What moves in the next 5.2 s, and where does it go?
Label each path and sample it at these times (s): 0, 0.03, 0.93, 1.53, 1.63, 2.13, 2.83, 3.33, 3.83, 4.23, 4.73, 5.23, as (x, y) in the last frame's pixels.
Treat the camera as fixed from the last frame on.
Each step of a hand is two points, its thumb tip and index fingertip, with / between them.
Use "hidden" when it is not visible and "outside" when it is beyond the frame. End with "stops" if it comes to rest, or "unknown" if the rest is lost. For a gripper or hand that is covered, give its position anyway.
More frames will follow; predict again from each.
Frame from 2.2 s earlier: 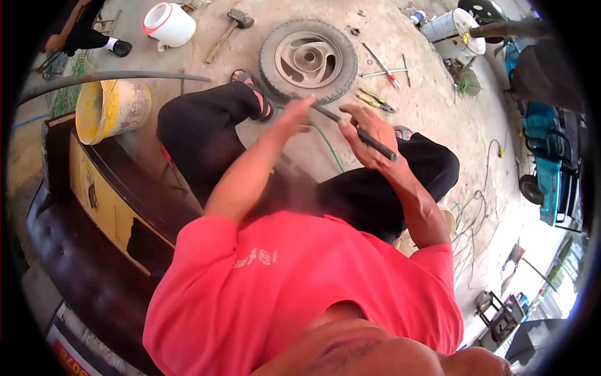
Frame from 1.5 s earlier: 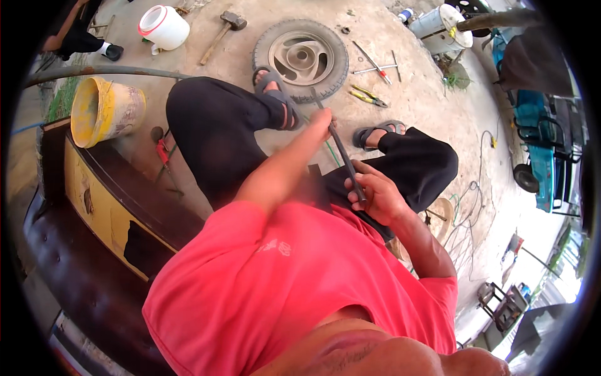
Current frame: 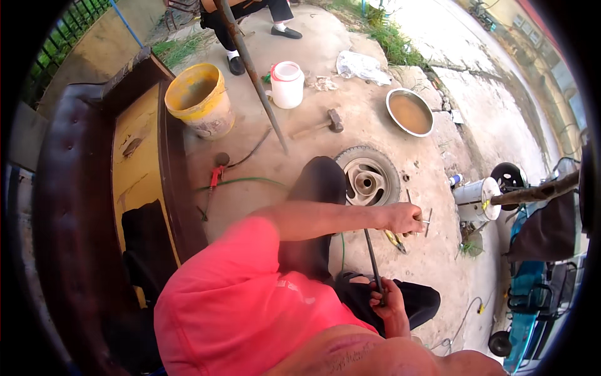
long dark metal tire lever: (372, 257) (371, 254) (373, 245) (375, 266) (376, 268) (381, 271) (406, 251) (419, 257) (420, 236) (423, 239) stops
left hand: (422, 230)/(416, 230) (423, 228)/(418, 229) (423, 228)/(421, 219) (422, 230)/(421, 221) (422, 231)/(421, 222) (421, 232)/(419, 223) (420, 232)/(417, 224) (421, 237)/(417, 229) (419, 239)/(416, 230) stops
right hand: (383, 278)/(377, 282) (382, 278)/(376, 281) (380, 253)/(370, 250) (379, 280)/(371, 275) (380, 282)/(373, 278) (377, 288)/(373, 289) (439, 268)/(423, 263) (446, 268)/(441, 268) (436, 234)/(441, 238) (443, 238)/(446, 246) stops

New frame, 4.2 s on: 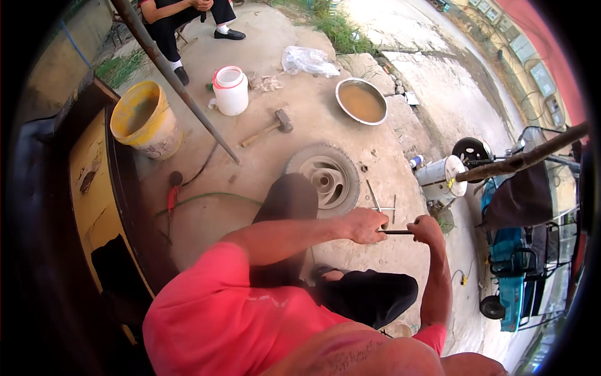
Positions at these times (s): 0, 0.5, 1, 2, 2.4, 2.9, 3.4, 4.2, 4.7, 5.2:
long dark metal tire lever: (390, 232) (393, 236) (388, 235) (374, 242) (375, 245) (378, 231) (367, 223) (370, 223) (379, 231) (373, 230)
left hand: (384, 236)/(380, 227) (383, 239)/(380, 230) (382, 240)/(378, 231) (365, 234)/(361, 222) (393, 187)/(393, 180) (475, 143)/(466, 85) (413, 227)/(406, 216) (411, 217)/(408, 209) (402, 206)/(401, 191) (391, 240)/(389, 227)
right hand: (411, 228)/(415, 235) (414, 231)/(418, 238) (414, 229)/(418, 236) (403, 214)/(403, 209) (402, 218)/(407, 210) (405, 205)/(413, 192) (388, 190)/(393, 190) (378, 193)/(380, 186) (404, 204)/(407, 201) (404, 201)/(406, 199)

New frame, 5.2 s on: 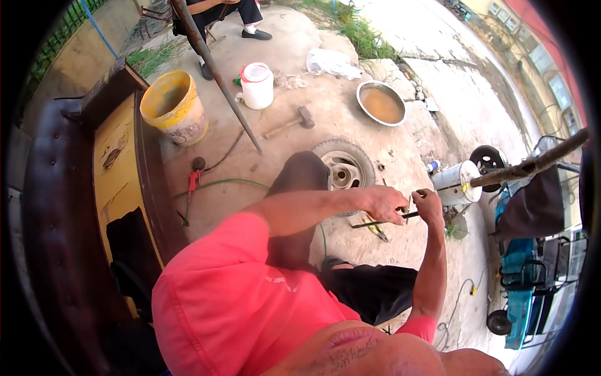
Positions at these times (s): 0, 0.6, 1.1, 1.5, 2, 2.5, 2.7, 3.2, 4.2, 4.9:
long dark metal tire lever: (384, 221) (388, 216) (391, 217) (391, 216) (391, 218) (390, 222) (393, 232) (415, 226) (367, 223) (364, 210)
left hand: (400, 224)/(398, 214) (413, 115)/(390, 61) (408, 95)/(388, 51) (370, 208)/(383, 193) (372, 204)/(380, 190) (375, 201)/(379, 188) (377, 203)/(380, 190) (381, 207)/(386, 196) (390, 172)/(397, 139) (377, 111)/(355, 80)
right hand: (415, 193)/(417, 193) (415, 189)/(416, 189) (422, 190)/(421, 192) (421, 187)/(420, 190) (418, 190)/(417, 192) (418, 217)/(423, 214) (426, 239)/(427, 239) (441, 246)/(441, 247) (363, 246)/(357, 243) (357, 240)/(348, 240)

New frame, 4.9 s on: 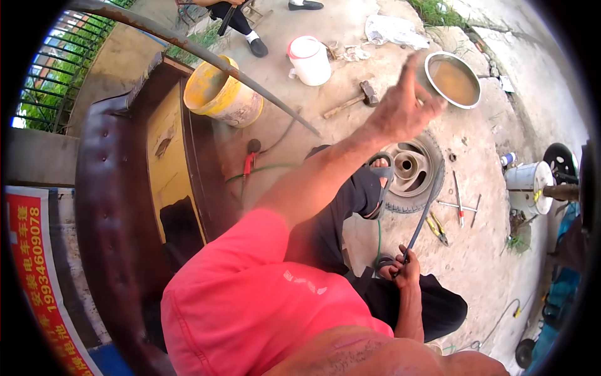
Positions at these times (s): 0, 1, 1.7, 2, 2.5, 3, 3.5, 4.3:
long dark metal tire lever: (424, 214) (419, 227) (446, 198) (445, 213) (430, 235) (426, 239) (417, 245) (441, 252)
left hand: (443, 107)/(411, 59) (419, 231)/(433, 214) (420, 232)/(432, 216) (420, 232)/(432, 216) (428, 237)/(437, 221) (432, 240)/(444, 225) (431, 239)/(447, 223) (431, 237)/(453, 218)
right hand: (410, 249)/(401, 247) (409, 246)/(400, 246) (427, 241)/(417, 240) (426, 253)/(415, 253) (415, 270)/(403, 269) (408, 286)/(403, 285) (404, 294)/(402, 295) (444, 296)/(450, 287)

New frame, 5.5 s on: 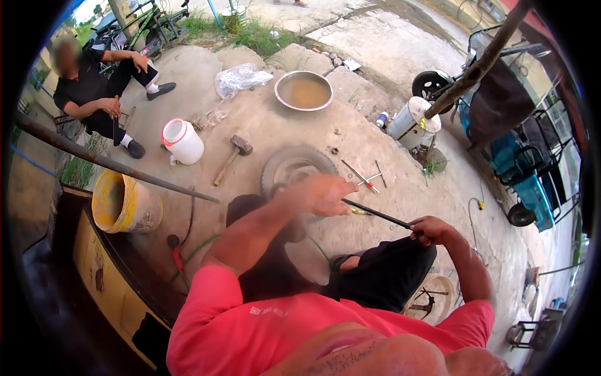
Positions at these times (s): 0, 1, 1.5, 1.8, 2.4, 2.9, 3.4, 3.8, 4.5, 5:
long dark metal tire lever: (377, 214) (378, 210) (375, 199) (378, 187) (379, 180) (364, 173) (352, 176) (344, 175) (330, 163) (324, 158)
left hand: (346, 211)/(352, 188) (349, 247)/(359, 231) (348, 253)/(357, 239) (344, 254)/(357, 235) (340, 245)/(353, 224) (357, 241)/(360, 226) (371, 245)/(375, 232) (371, 243)/(376, 229) (371, 249)/(372, 238) (367, 248)/(381, 230)
right hand: (413, 229)/(407, 229) (415, 223)/(410, 223) (414, 211)/(409, 208) (422, 195)/(417, 192) (425, 177)/(423, 179) (391, 165)/(391, 159) (361, 167)/(361, 160) (338, 155)/(340, 150) (295, 132)/(294, 129) (264, 131)/(266, 129)

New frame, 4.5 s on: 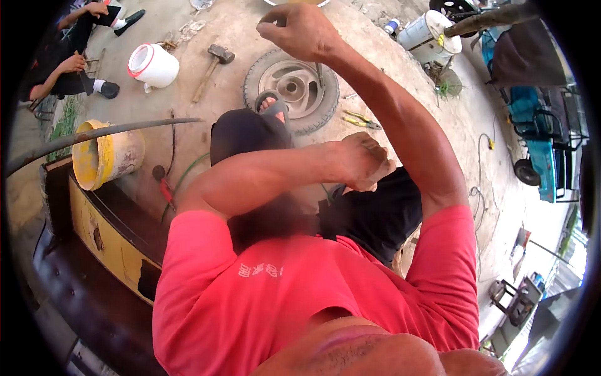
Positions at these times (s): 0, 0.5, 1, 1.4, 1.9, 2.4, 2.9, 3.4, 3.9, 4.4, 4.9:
long dark metal tire lever: (318, 69) (310, 61) (302, 54) (317, 48) (323, 49) (323, 47) (324, 50) (322, 51) (336, 47) (329, 50) (325, 52)
left hand: (370, 183)/(372, 169) (365, 180)/(384, 160) (344, 120)/(338, 108) outside/(227, 2) outside outside (227, 1)/(220, 3) (239, 3)/(232, 5) (256, 2)/outside (249, 0)/(246, 0) outside
right hand: (263, 29)/(265, 26) (221, 35)/(227, 32) (257, 8)/(263, 6) outside outside outside outside outside outside stops

